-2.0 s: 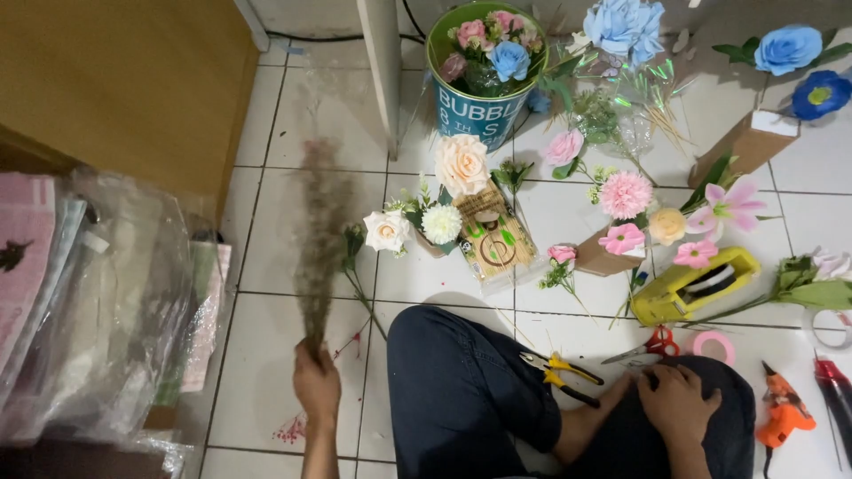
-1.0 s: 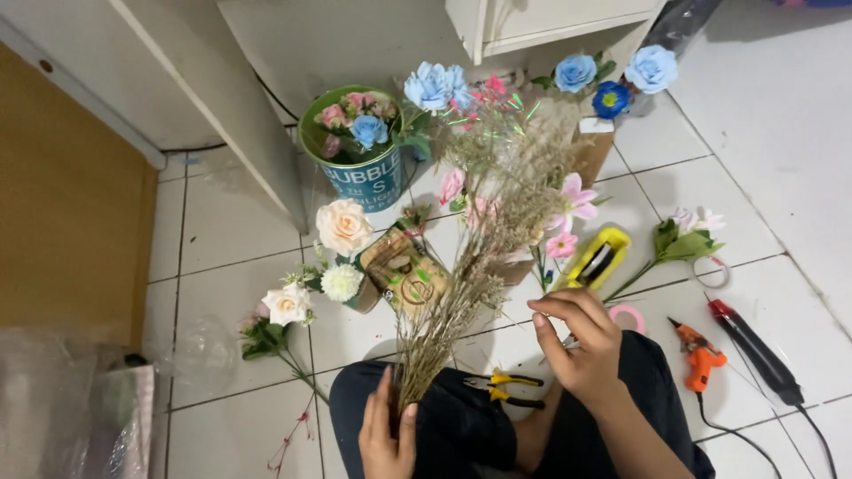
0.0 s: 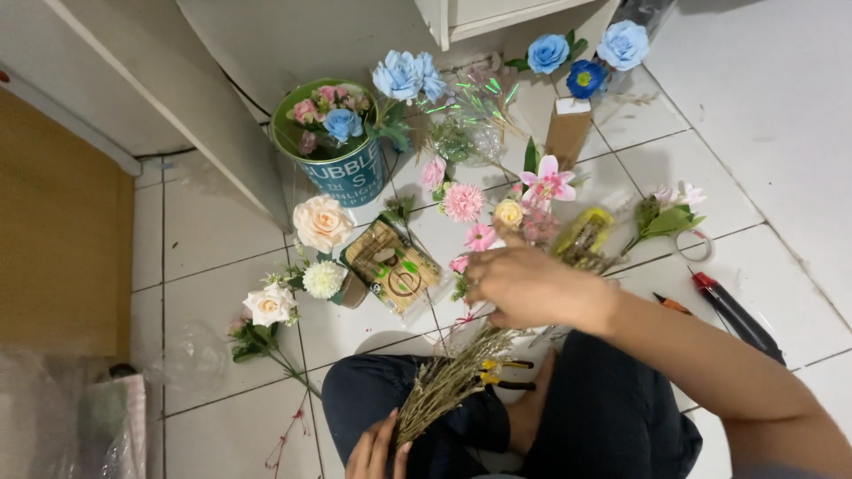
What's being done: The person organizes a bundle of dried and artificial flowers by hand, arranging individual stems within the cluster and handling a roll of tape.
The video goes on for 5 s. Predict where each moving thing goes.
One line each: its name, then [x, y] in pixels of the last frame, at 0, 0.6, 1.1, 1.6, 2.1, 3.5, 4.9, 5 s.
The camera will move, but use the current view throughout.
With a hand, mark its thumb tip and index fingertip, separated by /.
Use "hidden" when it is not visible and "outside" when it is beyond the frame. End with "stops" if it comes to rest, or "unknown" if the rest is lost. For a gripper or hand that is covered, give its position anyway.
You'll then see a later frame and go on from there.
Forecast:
bundle of dried flower stems: [490, 346] [536, 387] [526, 392] [480, 325] [440, 285] [462, 300] [440, 286] [439, 282]
thin sprig with tiny magenta blossoms: [463, 321] [495, 213] [422, 288] [438, 314] hidden hidden hidden hidden
left hand: [407, 436]/[398, 413] [422, 459]/[425, 433] [424, 462]/[424, 432] [413, 428]/[407, 407] [392, 396]/[388, 379] [388, 427]/[383, 418] [394, 417]/[393, 400] [402, 418]/[396, 398]
right hand: [492, 322]/[478, 310] [492, 213]/[497, 231] [490, 261]/[484, 270] unknown

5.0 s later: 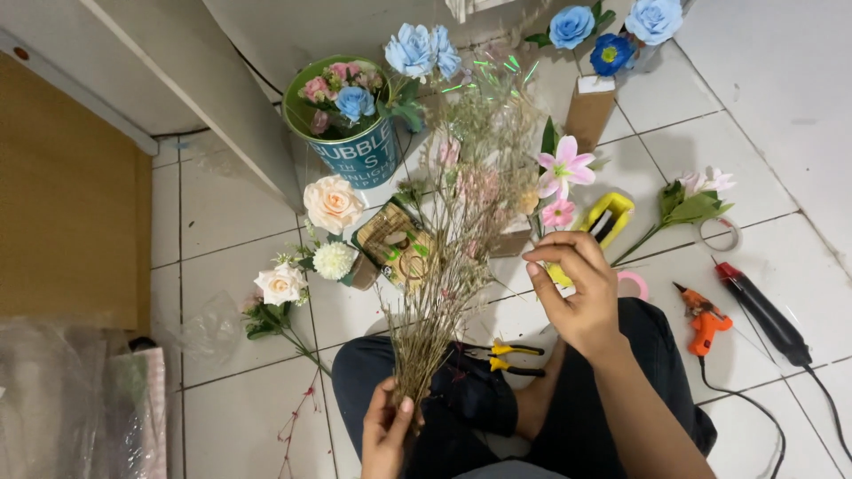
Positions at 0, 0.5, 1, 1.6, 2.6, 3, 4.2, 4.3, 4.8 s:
bundle of dried flower stems: [450, 266] [464, 260] [438, 247] [468, 239] [449, 239] [441, 247] [580, 312] [581, 313] [610, 311]
left hand: [410, 400]/[405, 380] [447, 384]/[438, 359] [438, 383]/[423, 357] [448, 393]/[433, 369] [448, 387]/[429, 366] [441, 386]/[426, 365] [513, 435]/[502, 428] [512, 434]/[503, 427] [523, 441]/[511, 435]
right hand: [533, 262]/[528, 259] [495, 310]/[473, 306] [510, 305]/[498, 305] [469, 299]/[483, 295] [500, 305]/[501, 311] [487, 316]/[481, 296] [594, 349]/[590, 346] [606, 353]/[600, 350] [656, 354]/[620, 357]

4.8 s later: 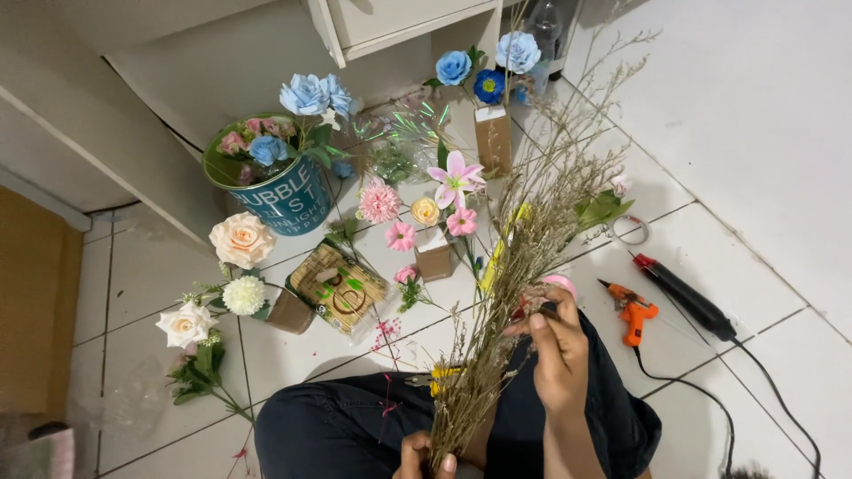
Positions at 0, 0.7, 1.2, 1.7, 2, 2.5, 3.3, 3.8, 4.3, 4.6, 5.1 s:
bundle of dried flower stems: [503, 293] [499, 306] [479, 309] [483, 308] [474, 316] [464, 312] [458, 311] [467, 316] [478, 321] [483, 315] [482, 315]
left hand: [447, 450]/[438, 448] [440, 455]/[432, 451] [434, 449]/[424, 446] [439, 447]/[428, 449] [434, 448]/[426, 443] [431, 443]/[424, 439] [428, 446]/[422, 441] [433, 447]/[423, 447] [443, 457]/[427, 455] stops
right hand: [533, 317]/[508, 330] [501, 320]/[506, 322] [498, 324]/[504, 328] [501, 327]/[513, 327] [496, 331]/[510, 303] [498, 326]/[492, 318] [507, 320]/[500, 308] [514, 323]/[514, 303] [503, 322]/[533, 297] [514, 315]/[544, 298] [514, 313]/[504, 304]

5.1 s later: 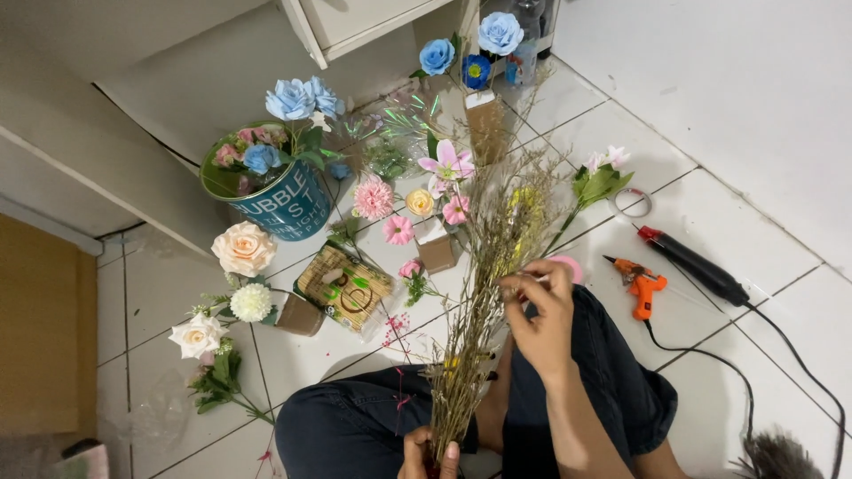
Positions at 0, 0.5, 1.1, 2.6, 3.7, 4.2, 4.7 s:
bundle of dried flower stems: [482, 299] [466, 298] [452, 294] [445, 294] [419, 300] [403, 298] [421, 301]
small dried sprig: hidden hidden hidden hidden [551, 292] [552, 274] [549, 285]
left hand: [452, 439]/[438, 442] [444, 435]/[434, 438] [440, 436]/[429, 442] [434, 434]/[420, 429] [426, 442]/[422, 441] [419, 442]/[407, 434] [432, 447]/[422, 436]
right hand: [512, 294]/[500, 286] [491, 295]/[492, 290] [482, 302]/[483, 305] [475, 316]/[471, 318] [577, 267]/[580, 269] [599, 274]/[599, 272] [590, 273]/[591, 265]

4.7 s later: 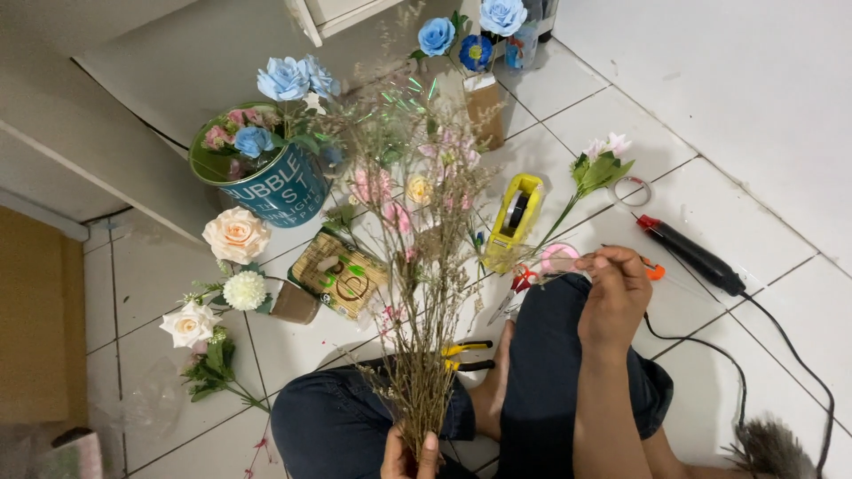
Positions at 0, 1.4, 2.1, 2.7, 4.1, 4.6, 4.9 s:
bundle of dried flower stems: [421, 286] [412, 292] [391, 300] [398, 296] [436, 291] [439, 293] [433, 290]
small dried sprig: [554, 270] [477, 305] [466, 304] [465, 304] [490, 292] [481, 299] [476, 298]
right hand: [596, 258]/[597, 250] [468, 345]/[483, 354] [460, 353]/[461, 344] [484, 331]/[470, 323] [490, 312]/[499, 317] [494, 306]/[502, 310] [483, 306]/[478, 283]

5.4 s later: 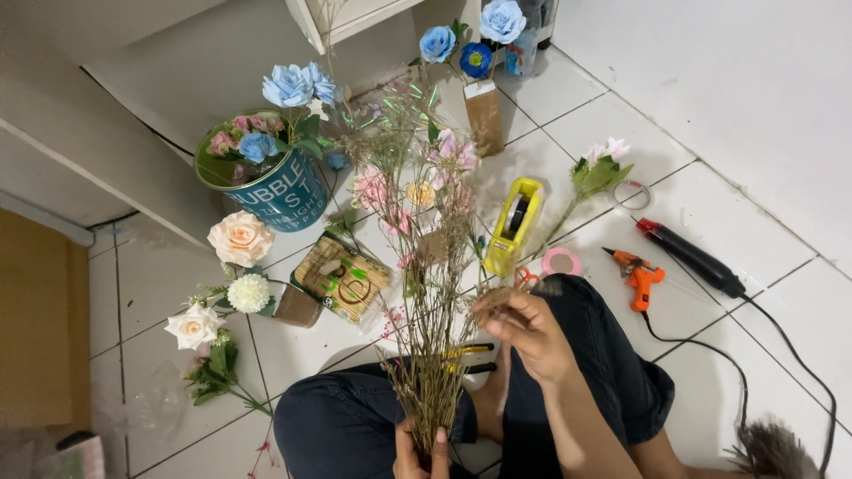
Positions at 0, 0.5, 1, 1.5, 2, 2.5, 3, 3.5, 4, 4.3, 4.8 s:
bundle of dried flower stems: [433, 286] [449, 289] [460, 292] [464, 293] [467, 297] [456, 295] [419, 295] [419, 298] [407, 301] [406, 297] [444, 298]
small dried sprig: [485, 309] [507, 290] [536, 280] [556, 281] [522, 274] hidden hidden hidden [501, 309] [482, 314] hidden
left hand: [441, 428]/[429, 419] [450, 429]/[434, 419] [452, 432]/[436, 422] [452, 436]/[436, 425] [446, 436]/[431, 430] [436, 439]/[425, 430] [421, 439]/[406, 428] [426, 440]/[413, 429] [420, 442]/[410, 428] [425, 437]/[418, 424] [457, 438]/[444, 426]
right hand: [487, 321]/[478, 309] [501, 295]/[491, 296] [526, 285]/[522, 281] [534, 281]/[554, 272] [520, 283]/[516, 291] [517, 293]/[506, 291] [508, 308]/[499, 302] [481, 288]/[479, 293] [543, 258]/[543, 252] [524, 263]/[534, 236] [497, 295]/[508, 247]

